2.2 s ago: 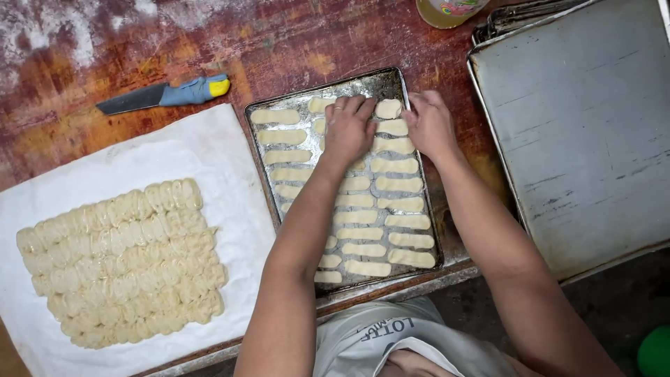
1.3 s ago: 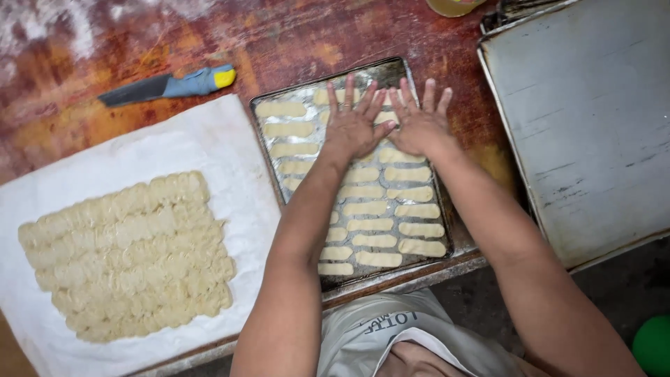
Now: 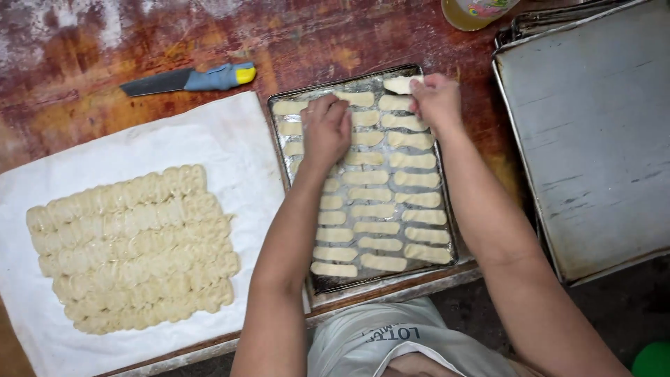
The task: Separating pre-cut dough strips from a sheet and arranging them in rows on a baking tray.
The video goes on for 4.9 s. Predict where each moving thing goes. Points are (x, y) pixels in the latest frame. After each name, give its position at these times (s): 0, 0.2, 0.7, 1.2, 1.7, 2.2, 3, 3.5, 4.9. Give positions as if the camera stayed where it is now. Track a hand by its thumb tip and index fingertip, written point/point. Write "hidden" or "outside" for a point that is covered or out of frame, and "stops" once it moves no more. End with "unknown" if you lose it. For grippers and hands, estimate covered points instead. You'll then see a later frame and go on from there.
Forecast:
dark baking tray with dough strips: (362, 178) (362, 178) (362, 178) (362, 178) (367, 180) (333, 169) (115, 15) (152, 95) (152, 95)
silver baking tray: (591, 141) (591, 141) (591, 141) (591, 141) (591, 141) (591, 141) (591, 141) (591, 141) (435, 171)
dough strip: (396, 103) (396, 103) (396, 103) (396, 103) (396, 103) (374, 76) outside hidden hidden
dough strip: (401, 85) (403, 87) (403, 87) (403, 87) (403, 87) (369, 60) outside hidden hidden
left hand: (349, 114)/(348, 106) (384, 97)/(384, 83) (417, 100)/(406, 76) (355, 113)/(338, 78) (313, 260)/(296, 240) (261, 218)/(264, 214) (232, 198)/(236, 191) (305, 218)/(311, 212) (346, 246)/(347, 234)
right hand: (412, 82)/(415, 85) (424, 88)/(426, 76) (403, 120)/(401, 87) (417, 109)/(436, 75) (437, 248)/(465, 228) (435, 224)/(435, 200) (274, 76)/(273, 64) (406, 225)/(407, 228) (428, 313)/(426, 287)

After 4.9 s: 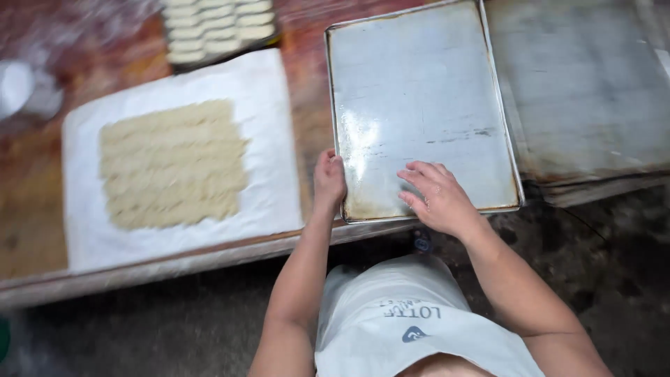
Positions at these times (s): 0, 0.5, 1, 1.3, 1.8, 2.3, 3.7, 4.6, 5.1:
silver baking tray: (421, 110) (365, 119) (373, 116) stops
dough strip: hidden hidden hidden hidden hidden (230, 210) (351, 193) (356, 194) (350, 192)
left hand: (339, 158)/(341, 153) (300, 155)/(303, 151) (278, 204)/(276, 202) (244, 213)/(236, 210) (246, 217)/(238, 213) (219, 217)/(217, 213) (324, 189)/(323, 185) (353, 194)/(353, 194) (350, 216)/(350, 186)
right hand: (400, 195)/(400, 177) (358, 208)/(353, 195) (338, 211)/(340, 203) (262, 217)/(260, 210) (273, 208)/(272, 203) (260, 210)/(261, 207) (361, 197)/(362, 186) (359, 193)/(363, 193) (340, 214)/(353, 188)

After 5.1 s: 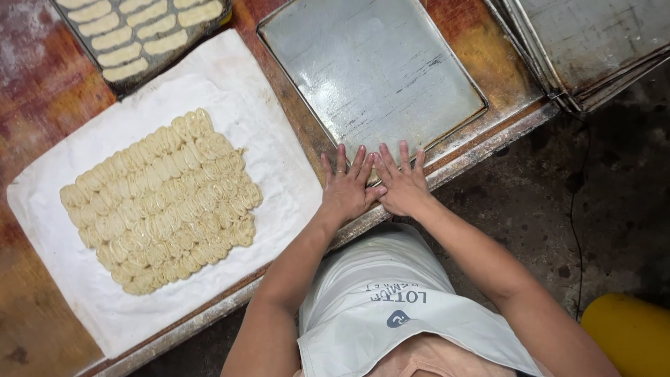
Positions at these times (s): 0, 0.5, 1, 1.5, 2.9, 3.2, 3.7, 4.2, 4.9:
dough strip: hidden hidden (241, 223) (327, 168) (366, 151) (367, 145) stops
dough strip: hidden hidden hidden hidden hidden hidden (242, 228) (321, 147) (362, 129)
left hand: (387, 190)/(372, 157) (372, 181)/(351, 149) (247, 239)/(245, 237) (257, 217)/(255, 209) (379, 169)/(361, 144) (304, 192)/(287, 170) (236, 243)/(236, 241) (241, 227)/(237, 224) (356, 130)/(355, 126)
right hand: (374, 190)/(376, 159) (374, 188)/(376, 157) (251, 232)/(247, 227) (328, 170)/(328, 165) (369, 173)/(371, 142) (323, 175)/(316, 158) (255, 233)/(254, 230) (330, 144)/(327, 138) (370, 131)/(366, 127)

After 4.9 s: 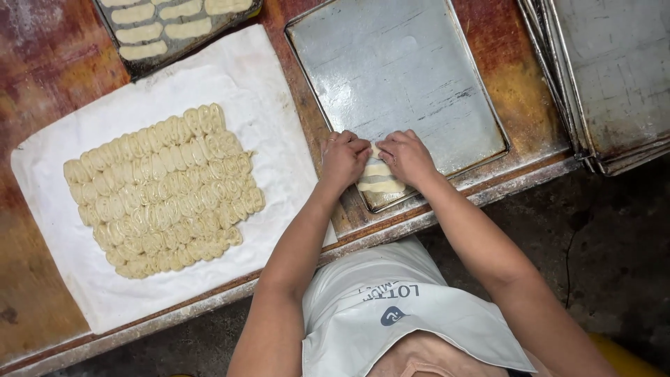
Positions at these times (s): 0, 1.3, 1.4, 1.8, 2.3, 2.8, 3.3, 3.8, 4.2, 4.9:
dough strip: hidden hidden hidden (227, 233) (250, 240) (364, 135) stops
left hand: (368, 152)/(369, 147) (357, 192)/(343, 157) (303, 205)/(298, 189) (225, 248)/(223, 245) (213, 242)/(210, 236) (338, 143)/(335, 139) (359, 138)/(356, 132) (379, 159)/(365, 130) (373, 162)/(359, 131) (225, 244)/(223, 242)
right hand: (383, 155)/(379, 148) (359, 168)/(358, 140) (322, 184)/(321, 173) (238, 243)/(236, 239) (254, 252)/(255, 249) (380, 131)/(380, 130) (366, 137)/(365, 133) (364, 166)/(363, 134) (366, 169)/(369, 132) (231, 245)/(226, 240)

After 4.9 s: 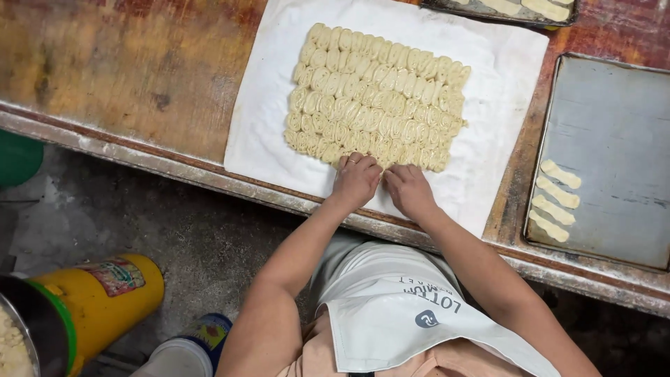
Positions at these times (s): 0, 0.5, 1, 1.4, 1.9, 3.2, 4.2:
dough strip: (384, 164) (445, 176) (566, 155) (562, 156) (574, 158) stops
left hand: (380, 177)/(378, 175) (415, 164)/(416, 159) (552, 150)/(552, 144) (552, 156)/(553, 152) (578, 179)/(565, 151) (426, 152)/(430, 145) (599, 157)/(586, 129)
right hand: (388, 181)/(385, 175) (447, 181)/(449, 176) (583, 167)/(577, 163) (568, 160)/(565, 158) (566, 176)/(576, 154) (530, 167)/(529, 163) (583, 150)/(579, 134)

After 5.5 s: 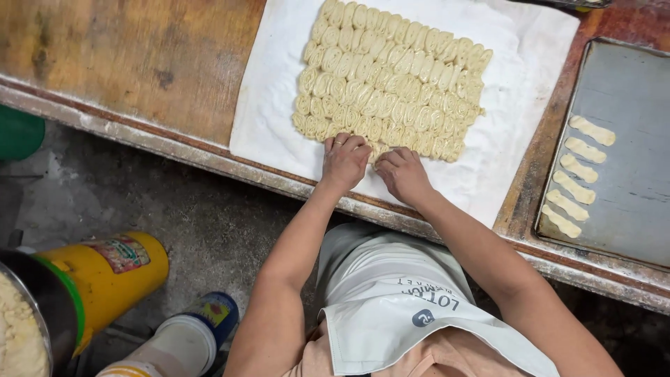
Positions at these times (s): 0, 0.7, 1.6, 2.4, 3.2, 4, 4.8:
dough strip: (376, 152) (590, 117) (601, 113) (600, 107) stops
dough strip: hidden hidden hidden (374, 148) (618, 123) (610, 89) (619, 84)
left hand: (368, 156)/(368, 154) (569, 113)/(568, 109) (622, 130)/(605, 103) (367, 152)/(366, 146) (527, 109)/(526, 106) (597, 91)/(597, 88) (610, 126)/(618, 83)
right hand: (376, 170)/(378, 168) (614, 115)/(615, 113) (597, 132)/(609, 108) (381, 164)/(379, 151) (610, 127)/(615, 123) (611, 93)/(607, 95) (615, 111)/(644, 88)

